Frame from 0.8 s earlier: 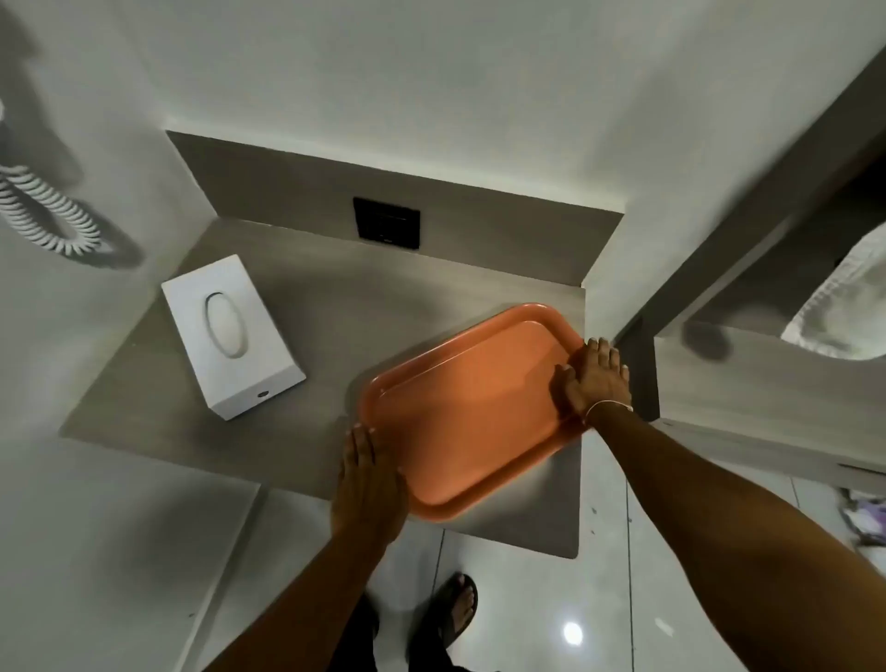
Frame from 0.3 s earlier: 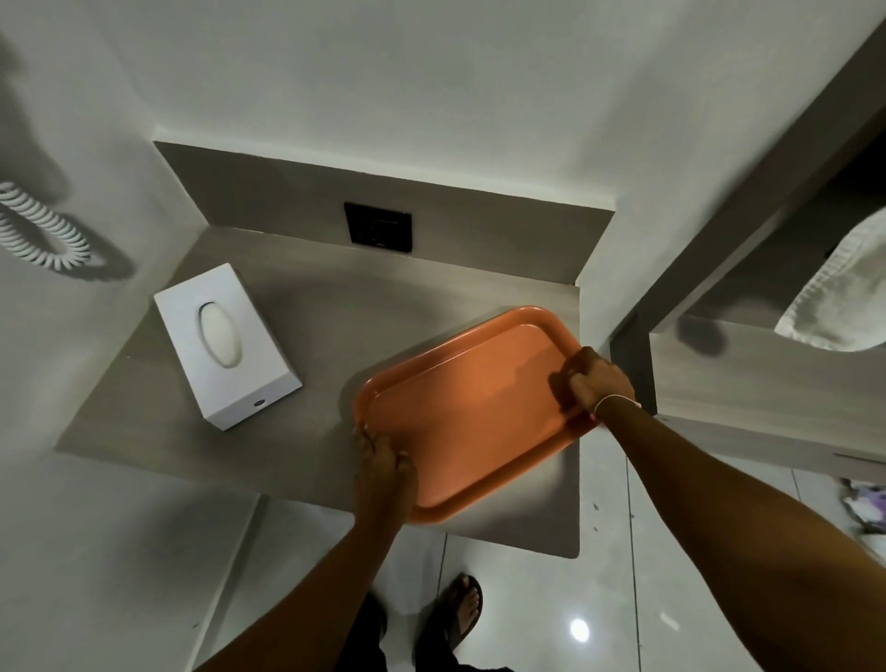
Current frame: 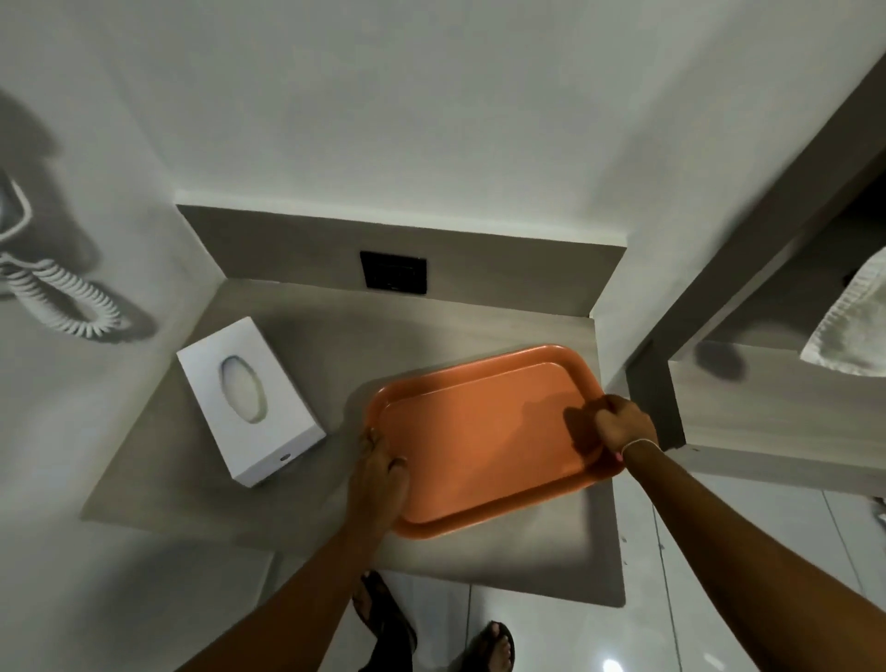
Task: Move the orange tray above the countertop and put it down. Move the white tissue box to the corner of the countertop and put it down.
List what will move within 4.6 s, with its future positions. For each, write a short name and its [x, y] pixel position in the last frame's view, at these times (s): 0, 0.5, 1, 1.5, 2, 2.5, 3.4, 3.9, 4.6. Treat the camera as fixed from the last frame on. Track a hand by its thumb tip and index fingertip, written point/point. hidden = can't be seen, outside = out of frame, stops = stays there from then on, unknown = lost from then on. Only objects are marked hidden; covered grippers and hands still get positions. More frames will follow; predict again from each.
orange tray: [491, 441] [456, 373] [447, 366] [455, 357] stops
white tissue box: [249, 398] [249, 398] [249, 398] [249, 398] [249, 398] [249, 399] [219, 351] [218, 333] [206, 327]
left hand: [402, 463]/[395, 435] [363, 340]/[367, 339] [381, 379]/[373, 345] [393, 425]/[387, 387] [366, 398]/[353, 357] [223, 412]/[191, 389] [184, 349]/[180, 326] [193, 333]/[182, 313] [194, 457]/[165, 437]
right hand: [595, 411]/[589, 412] [554, 391]/[554, 391] [509, 402]/[537, 371] [486, 445]/[506, 402] [448, 412]/[470, 371] [262, 384]/[265, 345] [234, 369]/[255, 322] [224, 352]/[246, 314] [243, 427]/[224, 385]

